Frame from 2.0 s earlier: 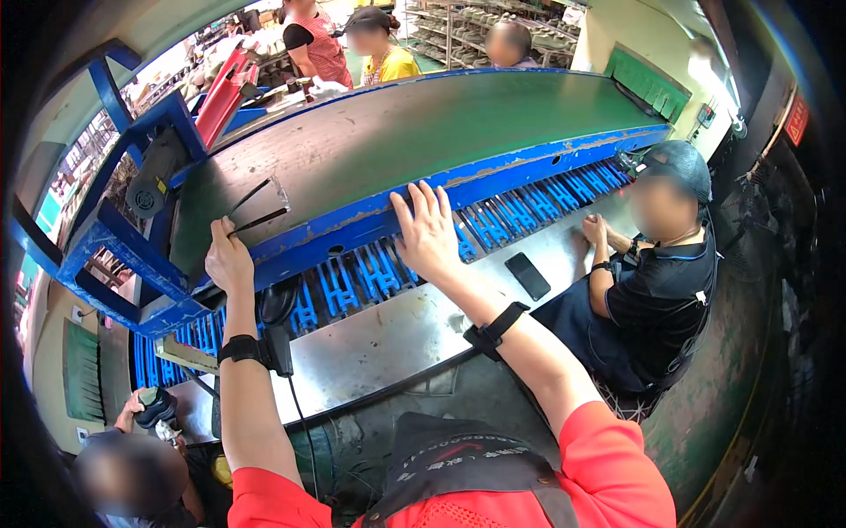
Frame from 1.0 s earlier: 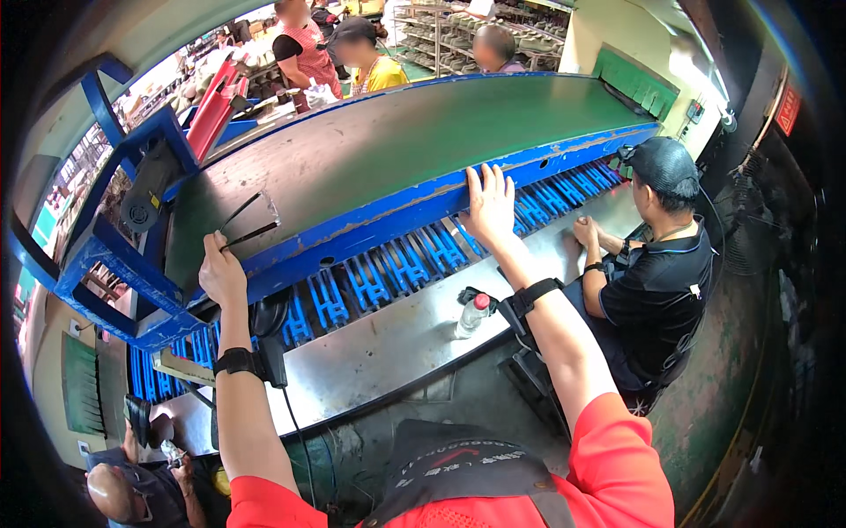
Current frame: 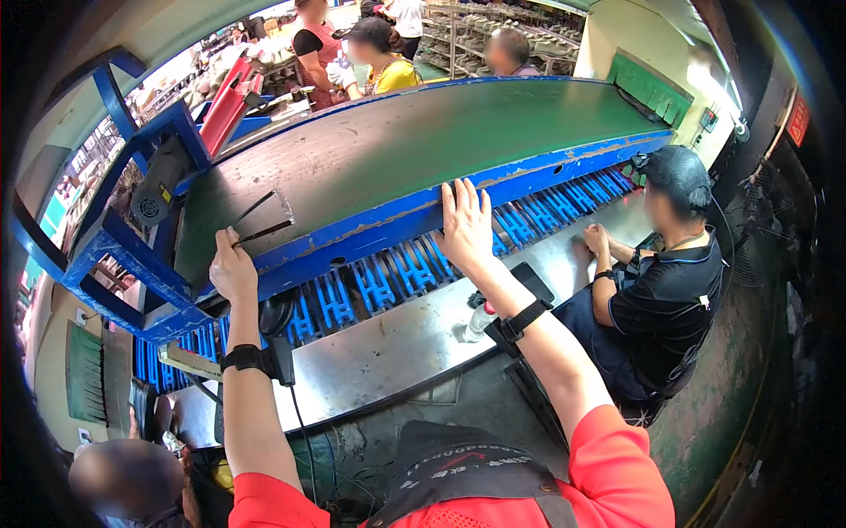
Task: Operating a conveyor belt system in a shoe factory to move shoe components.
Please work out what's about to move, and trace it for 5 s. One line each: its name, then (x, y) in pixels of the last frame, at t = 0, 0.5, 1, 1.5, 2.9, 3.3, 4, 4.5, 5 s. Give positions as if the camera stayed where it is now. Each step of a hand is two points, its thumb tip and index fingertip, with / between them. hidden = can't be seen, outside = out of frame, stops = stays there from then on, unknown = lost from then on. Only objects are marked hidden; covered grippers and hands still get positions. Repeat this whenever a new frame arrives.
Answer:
right hand: (441, 229)/(447, 183) (435, 229)/(435, 187) (425, 230)/(422, 191) (428, 229)/(413, 193) (426, 231)/(421, 190) (425, 232)/(429, 188) (422, 236)/(428, 189) (422, 238)/(428, 189) (426, 255)/(432, 206)

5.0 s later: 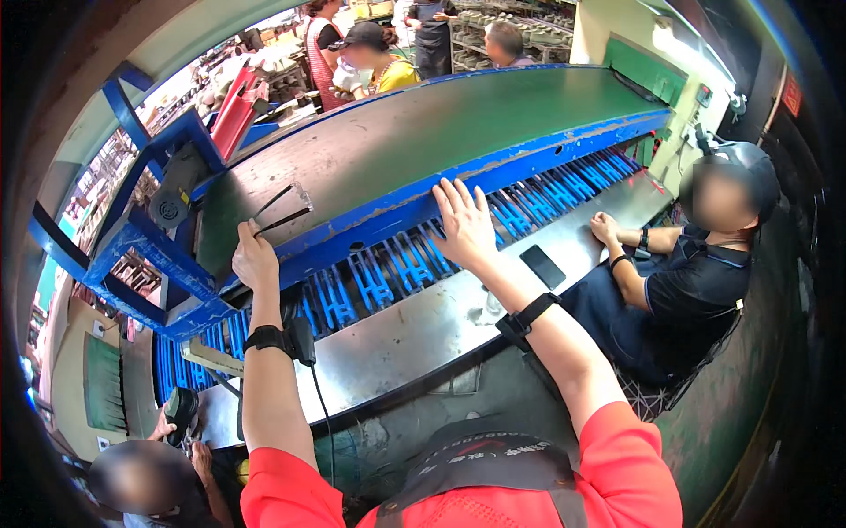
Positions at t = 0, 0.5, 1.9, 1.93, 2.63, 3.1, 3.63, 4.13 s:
eyeglasses with black temples: (284, 209) (284, 209) (282, 205) (281, 205) (270, 206) (263, 206) (263, 200) (278, 200)
left hand: (252, 226)/(251, 230) (255, 228)/(254, 224) (255, 223)/(254, 215) (254, 223)/(252, 215) (246, 222)/(238, 210) (241, 226)/(241, 215) (250, 225)/(247, 223) (268, 224)/(262, 227)
right hand: (438, 238)/(440, 190) (512, 430)/(507, 417) (527, 465)/(525, 456) (527, 466)/(525, 457) (525, 464)/(524, 456) (530, 464)/(528, 457) (535, 463)/(535, 457) (535, 464)/(537, 457)

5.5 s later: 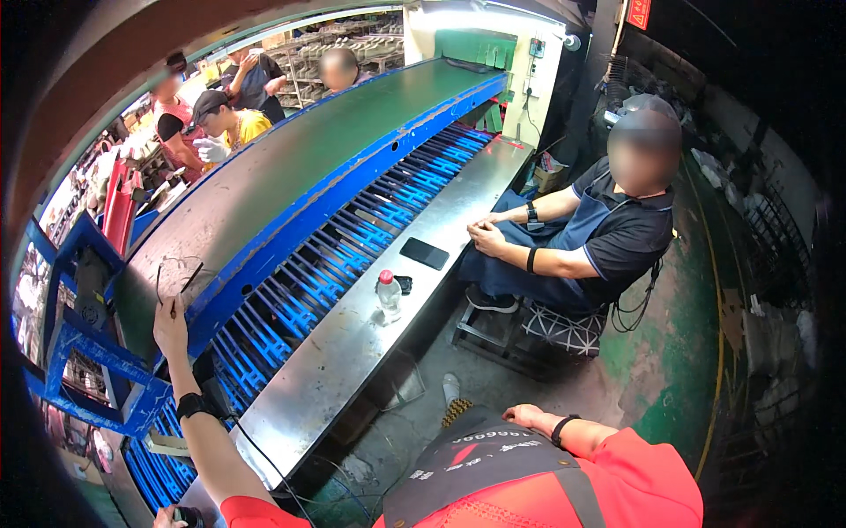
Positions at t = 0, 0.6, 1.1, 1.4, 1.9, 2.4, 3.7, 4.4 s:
eyeglasses with black temples: (177, 277) (174, 275) (172, 281) (169, 275) (171, 282) (170, 279) (166, 278) (159, 278)
right hand: (506, 422)/(502, 417) (508, 422)/(503, 417) (508, 420)/(503, 416) (506, 418)/(500, 414) (502, 417)/(498, 412) (499, 416)/(497, 412) (490, 433)/(495, 423) (501, 435)/(504, 431)

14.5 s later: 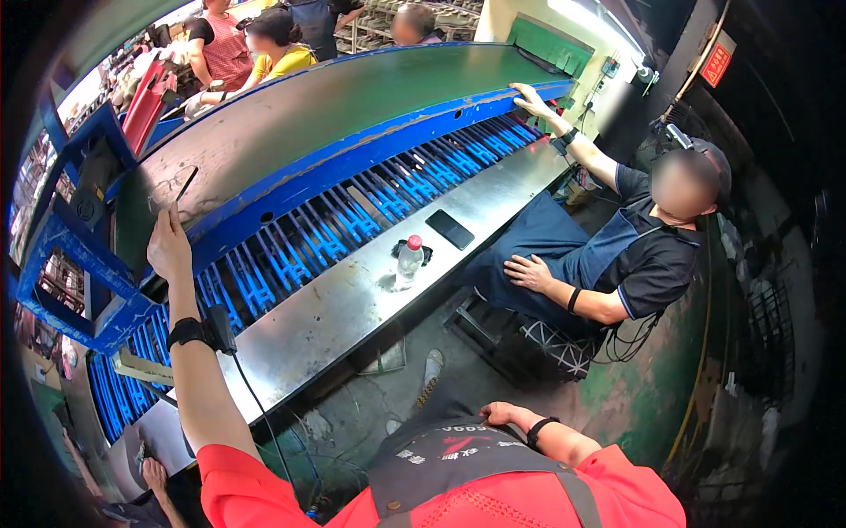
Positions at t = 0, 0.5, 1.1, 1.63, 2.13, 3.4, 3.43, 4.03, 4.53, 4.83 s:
right hand: (480, 427)/(480, 415) (480, 428)/(480, 416) (480, 427)/(479, 416) (479, 428)/(478, 416) (478, 428)/(476, 418) (478, 429)/(479, 424) (479, 429)/(479, 425) (498, 433)/(496, 444) (509, 439)/(500, 447) (510, 448)/(503, 448)

